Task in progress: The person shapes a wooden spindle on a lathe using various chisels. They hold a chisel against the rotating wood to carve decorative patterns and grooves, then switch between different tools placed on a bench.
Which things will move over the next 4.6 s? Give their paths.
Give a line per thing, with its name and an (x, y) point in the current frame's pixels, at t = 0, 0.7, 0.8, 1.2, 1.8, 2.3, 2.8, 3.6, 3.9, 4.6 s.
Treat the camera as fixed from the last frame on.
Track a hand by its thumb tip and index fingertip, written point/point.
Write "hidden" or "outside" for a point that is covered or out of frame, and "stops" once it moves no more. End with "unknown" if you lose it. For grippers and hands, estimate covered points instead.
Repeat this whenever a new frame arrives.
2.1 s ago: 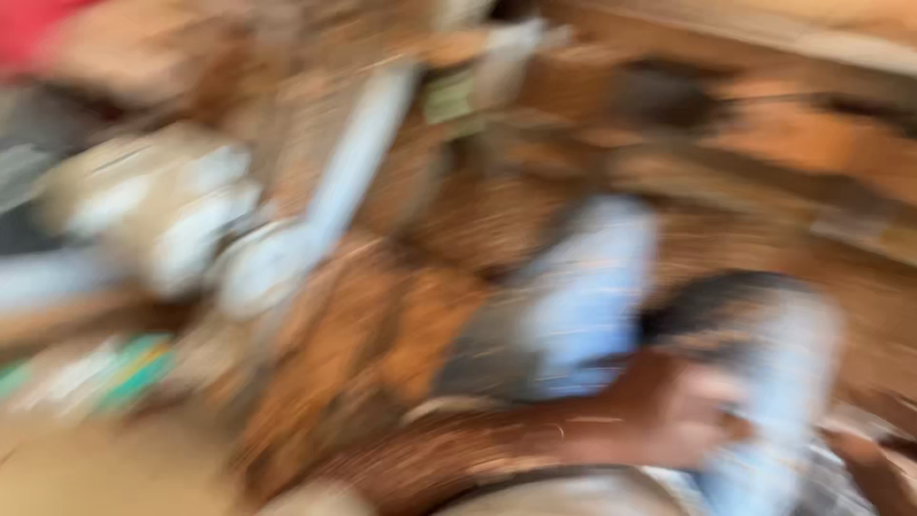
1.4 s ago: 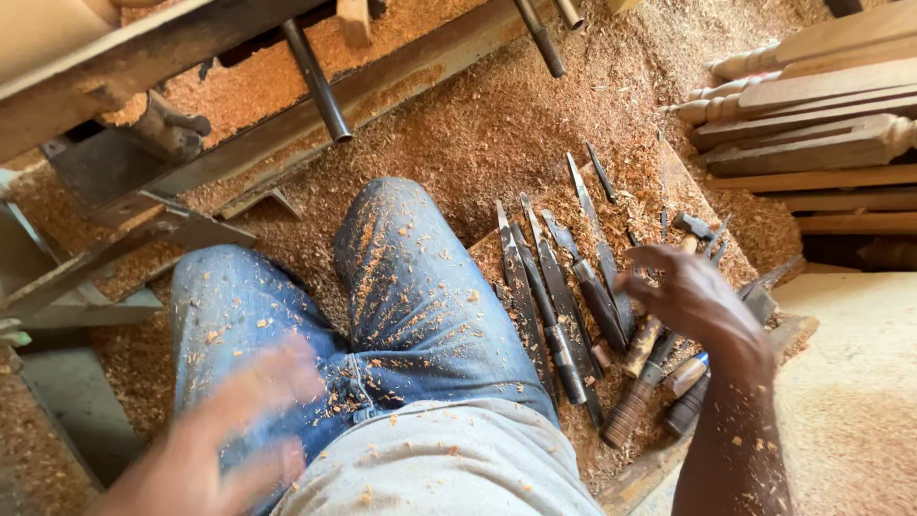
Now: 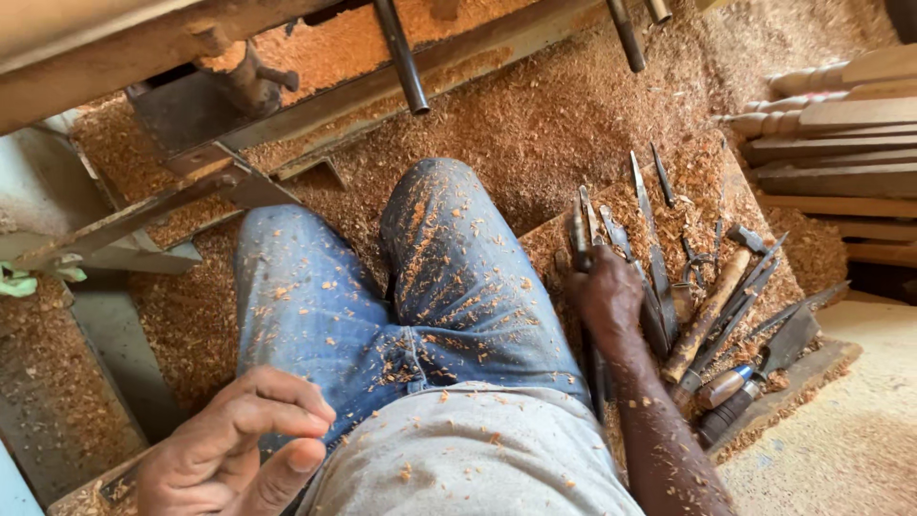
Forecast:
flat dark steel chisel with narrow rounded tip: (590, 358) (590, 358) (590, 358) (601, 330) (623, 275) (646, 214) (600, 310) (413, 294) (319, 278) (297, 315)
long flat steel chisel with pointed tip: (599, 272) (593, 290) (595, 293) (616, 302) (616, 302) (616, 302) (616, 302) (616, 302) (601, 260) (616, 282)
round dark gouge with silver band: (585, 265) (572, 365) (565, 375) (603, 250) stops
left hand: (316, 454)/(312, 430) (227, 471)/(226, 452) (228, 478)/(226, 456) (382, 403)/(375, 377) (402, 398)/(394, 380) (524, 293)/(512, 225) (286, 345)/(263, 335) (441, 291)/(433, 251) (343, 282)/(364, 265) (308, 305)/(337, 294)
right hand: (581, 273)/(585, 262) (555, 272)/(565, 280) (557, 280)/(565, 284) (644, 242)/(625, 225) (545, 281)/(563, 289) (666, 212)/(661, 220) (662, 172)/(617, 166) (392, 130)/(339, 180) (565, 237)/(596, 192) (556, 186)/(576, 173)

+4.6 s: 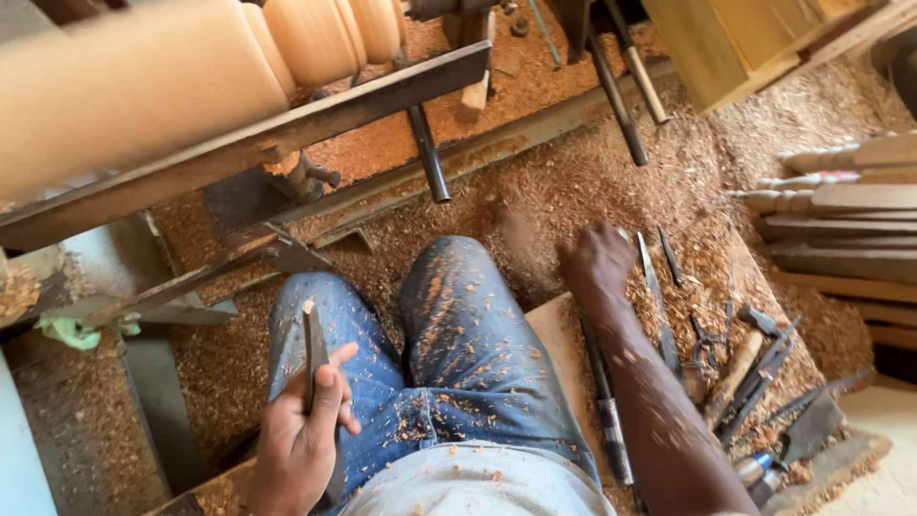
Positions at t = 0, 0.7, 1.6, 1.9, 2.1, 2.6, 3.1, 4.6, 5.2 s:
flat dark steel chisel with narrow rounded tip: (315, 376) (368, 350) (414, 292) (407, 219) (402, 181) (386, 162) (390, 154) (403, 148) (390, 155)
long flat steel chisel with pointed tip: (614, 354) (626, 367) (599, 326) stops
left hand: (327, 373)/(353, 358) (336, 270)/(410, 288) (383, 199)/(414, 202) (379, 142)/(403, 148) (371, 106)/(394, 115) (337, 84)/(383, 114) (350, 73)/(370, 85) (337, 77)/(367, 95) (368, 75)/(383, 87)
right hand: (561, 252)/(581, 240) (611, 320)/(627, 317) (476, 303)/(462, 247) (419, 241)/(425, 176) (407, 195)/(410, 143) (380, 184)/(388, 129) (378, 178)/(393, 126) (399, 166)/(398, 118) (376, 174)/(395, 116)

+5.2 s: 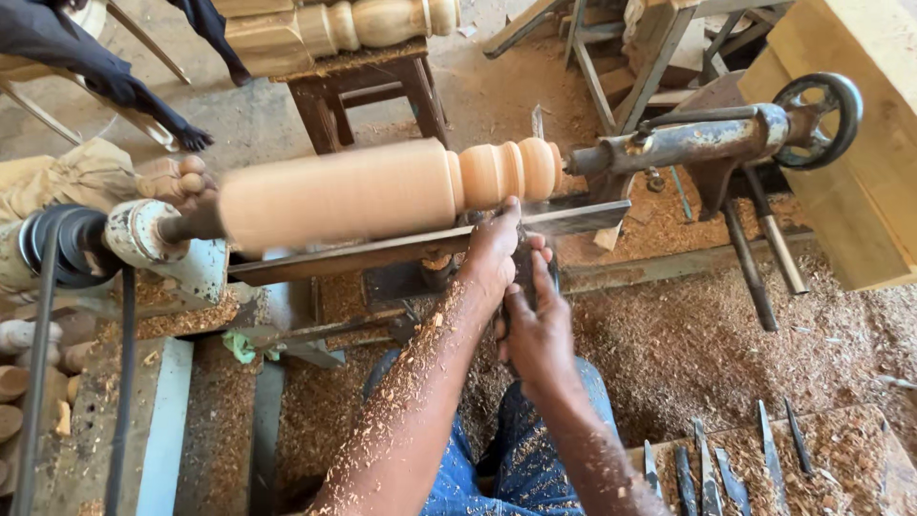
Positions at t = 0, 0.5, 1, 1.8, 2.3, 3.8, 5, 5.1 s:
flat dark steel chisel with narrow rounded tip: (523, 272) (541, 256) (527, 270) (522, 272) (526, 271) (530, 272) (534, 272) (525, 273)
left hand: (514, 198)/(523, 207) (498, 201)/(530, 206) (496, 195)/(510, 212) (506, 192)/(526, 206) (520, 194)/(527, 200) (502, 191)/(512, 206) (490, 203)/(509, 218) (494, 201)/(509, 214)
right hand: (509, 286)/(533, 241) (550, 258)/(540, 225) (521, 280)/(535, 238) (510, 280)/(533, 239) (502, 280)/(527, 244) (513, 280)/(527, 242) (525, 284)/(532, 244) (516, 290)/(532, 248)

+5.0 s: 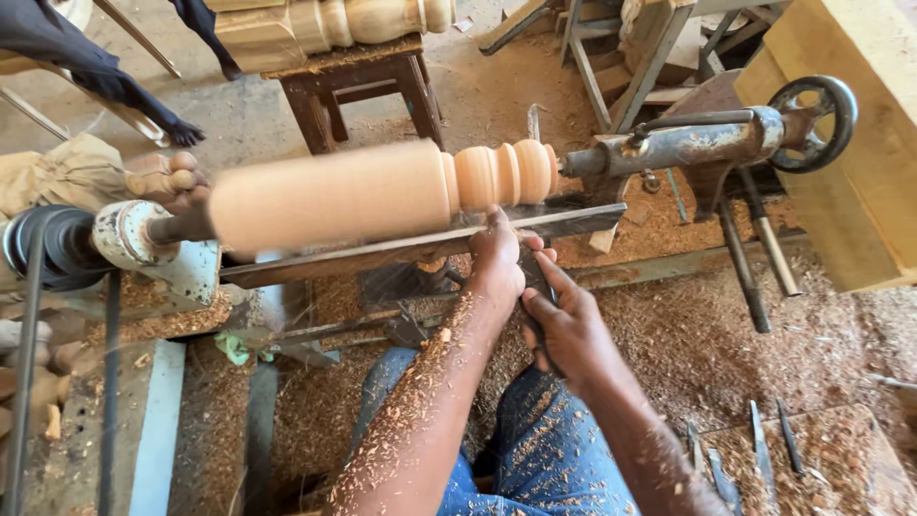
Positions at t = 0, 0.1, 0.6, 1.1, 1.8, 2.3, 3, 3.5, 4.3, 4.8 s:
flat dark steel chisel with narrow rounded tip: (533, 278) (524, 279) (541, 269) (526, 281) (532, 267) (542, 272) (521, 300) (562, 364) (569, 393) (564, 346)
left hand: (490, 208)/(508, 223) (494, 206)/(508, 219) (478, 211)/(498, 227) (486, 203)/(506, 222) (496, 201)/(515, 222) (492, 203)/(509, 222) (518, 220)/(542, 247) (578, 307)/(570, 330) (588, 338)/(584, 361) (363, 388)/(342, 360)
right hand: (525, 292)/(533, 252) (516, 297)/(532, 255) (544, 276)/(536, 238) (522, 291)/(531, 250) (531, 287)/(537, 244) (539, 281)/(536, 242) (510, 320)/(538, 273) (564, 393)/(560, 343) (574, 424)/(569, 370) (560, 379)/(572, 342)

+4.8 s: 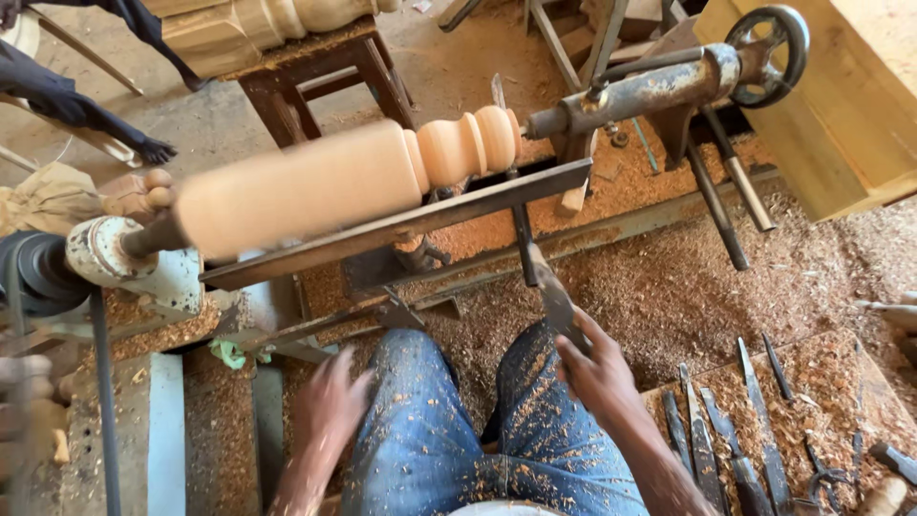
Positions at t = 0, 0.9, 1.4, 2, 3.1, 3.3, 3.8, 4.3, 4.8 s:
flat dark steel chisel with narrow rounded tip: (559, 308) (642, 432) stops
wide-bladed chisel with dark wooden handle: hidden outside outside (710, 427) (505, 238) (513, 234) (510, 215) (509, 217) (502, 228)
left hand: (368, 371)/(346, 347) (404, 400)/(390, 367) (449, 385)/(443, 352) (530, 388)/(522, 358) (475, 195)/(482, 214) (477, 193)/(484, 212) (485, 199)/(494, 214) stops
right hand: (558, 341)/(568, 304) (796, 442)/(810, 431) outside (696, 480)/(701, 459) (515, 262)/(520, 223) (528, 258)/(529, 219) (536, 250)/(526, 205) (540, 255)/(540, 218) (523, 254)/(528, 220)

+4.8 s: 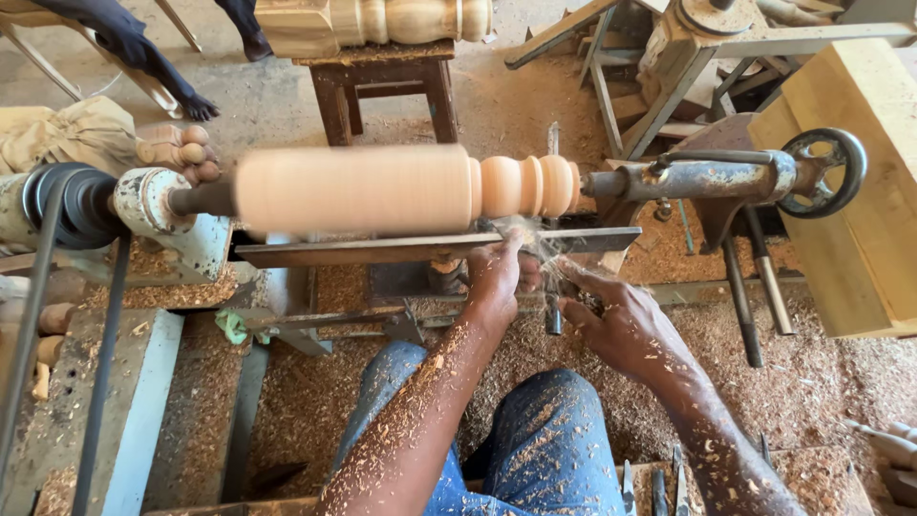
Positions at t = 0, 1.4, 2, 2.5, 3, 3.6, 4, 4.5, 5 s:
wide-bladed chisel with dark wooden handle: (559, 280) (495, 306) (428, 294) (428, 297) (508, 299) (539, 291) (511, 294) (509, 291) (531, 276)
left hand: (518, 231)/(523, 249) (511, 234)/(531, 257) (488, 234)/(499, 256) (490, 235)/(501, 265) (513, 236)/(527, 254) (520, 241)/(531, 251) (492, 243)/(504, 255) (496, 246)/(503, 254) (489, 242)/(500, 245)
right hand: (556, 299)/(565, 266) (524, 306)/(516, 334) (458, 299)/(442, 326) (461, 300)/(442, 323) (528, 305)/(510, 330) (554, 321)/(555, 292) (511, 319)/(517, 284) (506, 317)/(514, 278) (542, 312)/(539, 272)

